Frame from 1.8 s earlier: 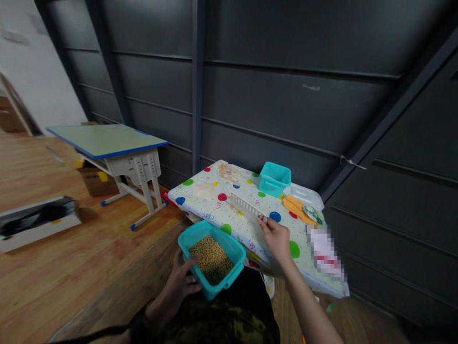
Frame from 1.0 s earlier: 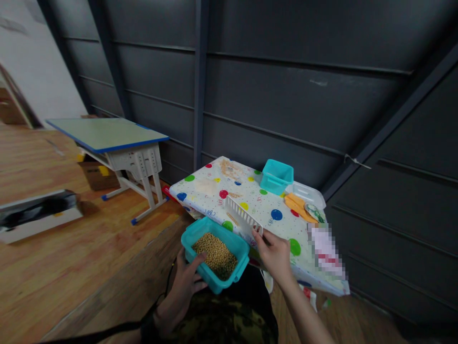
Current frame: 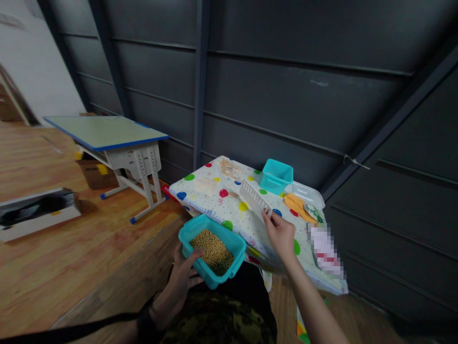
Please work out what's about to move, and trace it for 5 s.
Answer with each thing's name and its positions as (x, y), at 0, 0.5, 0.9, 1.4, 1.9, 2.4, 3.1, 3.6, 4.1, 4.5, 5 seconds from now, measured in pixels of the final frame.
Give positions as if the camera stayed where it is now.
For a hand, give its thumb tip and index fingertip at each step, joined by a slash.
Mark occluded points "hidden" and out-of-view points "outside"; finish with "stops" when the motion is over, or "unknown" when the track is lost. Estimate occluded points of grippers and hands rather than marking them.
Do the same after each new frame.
white slotted plastic tray: (255, 201) (249, 199) (243, 197) (238, 197) (233, 193) (233, 198) (234, 195) (238, 194) (235, 195) (234, 198) (237, 205)
right hand: (264, 212)/(262, 222) (259, 208)/(257, 217) (253, 205)/(251, 214) (247, 207)/(243, 213) (244, 204)/(239, 210) (244, 205)/(242, 215) (245, 202)/(245, 213) (247, 202)/(247, 212) (245, 202)/(248, 216) (245, 204)/(248, 217) (249, 211)/(253, 226)

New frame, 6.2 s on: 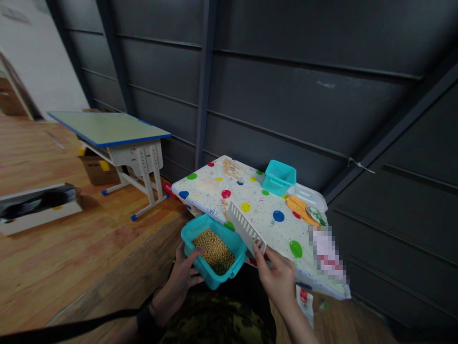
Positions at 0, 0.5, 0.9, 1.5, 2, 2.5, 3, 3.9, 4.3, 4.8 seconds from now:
white slotted plastic tray: (245, 227) (246, 224) (243, 220) (239, 222) (242, 212) (239, 220) (244, 216) (236, 201) (236, 210) (239, 207)
right hand: (257, 247)/(252, 247) (256, 245)/(251, 244) (253, 237)/(248, 237) (250, 236)/(247, 243) (252, 222)/(250, 229) (249, 233)/(247, 242) (252, 228)/(250, 233) (246, 210)/(243, 218) (253, 217)/(245, 213) (251, 214)/(249, 217)

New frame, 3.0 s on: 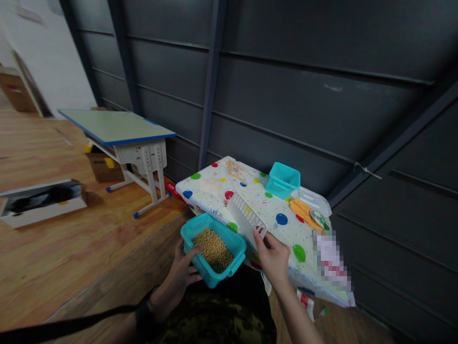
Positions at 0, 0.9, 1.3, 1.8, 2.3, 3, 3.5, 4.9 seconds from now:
white slotted plastic tray: (247, 218) (239, 203) (239, 212) (242, 209) (241, 210) (244, 210) (246, 218) (244, 219)
right hand: (256, 230)/(253, 236) (249, 213)/(246, 220) (257, 219)/(248, 215) (254, 216)/(252, 219) (254, 218)/(253, 228) (257, 217)/(255, 226) (260, 222)/(260, 233) (258, 229)/(257, 238)

